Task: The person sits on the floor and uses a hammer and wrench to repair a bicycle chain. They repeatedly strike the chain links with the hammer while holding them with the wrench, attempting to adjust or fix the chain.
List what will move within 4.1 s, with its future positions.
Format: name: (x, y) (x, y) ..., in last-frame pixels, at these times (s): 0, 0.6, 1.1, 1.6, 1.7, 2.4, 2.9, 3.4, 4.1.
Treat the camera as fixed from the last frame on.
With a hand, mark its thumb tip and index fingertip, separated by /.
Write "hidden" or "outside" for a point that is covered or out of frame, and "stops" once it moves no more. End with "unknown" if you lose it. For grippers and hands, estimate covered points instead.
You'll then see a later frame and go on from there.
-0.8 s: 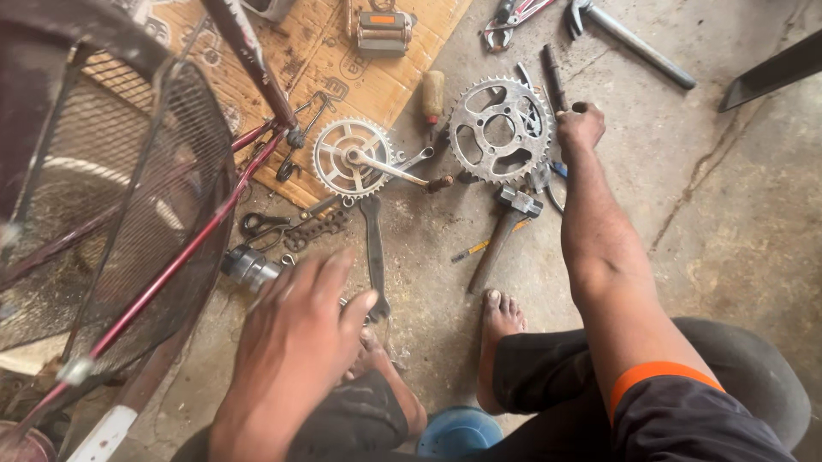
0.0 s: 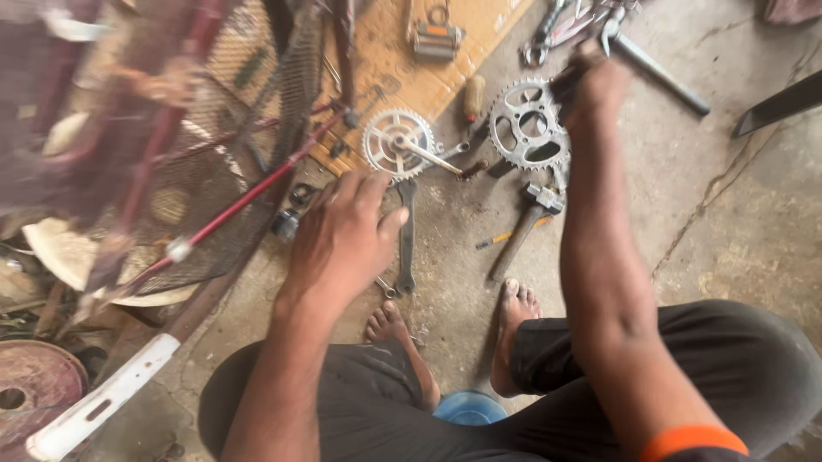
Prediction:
dark metal axle spindle: (565, 85) (424, 198) (430, 209) (434, 201) (432, 203) (427, 191) (417, 243) (449, 220) (416, 215)
left hand: (404, 216)/(385, 173) (409, 221)/(397, 188) (400, 223)/(399, 201) (410, 220)/(409, 188) (420, 225)/(410, 191) (410, 221)/(398, 209) (391, 236)/(387, 214) (382, 226)/(366, 188) (382, 225)/(363, 192)
right hand: (578, 48)/(574, 51) (458, 208)/(447, 195) (467, 223)/(450, 191) (470, 211)/(456, 181) (469, 212)/(456, 183) (473, 166)/(457, 161) (418, 253)/(427, 250) (446, 226)/(466, 229) (440, 222)/(436, 212)

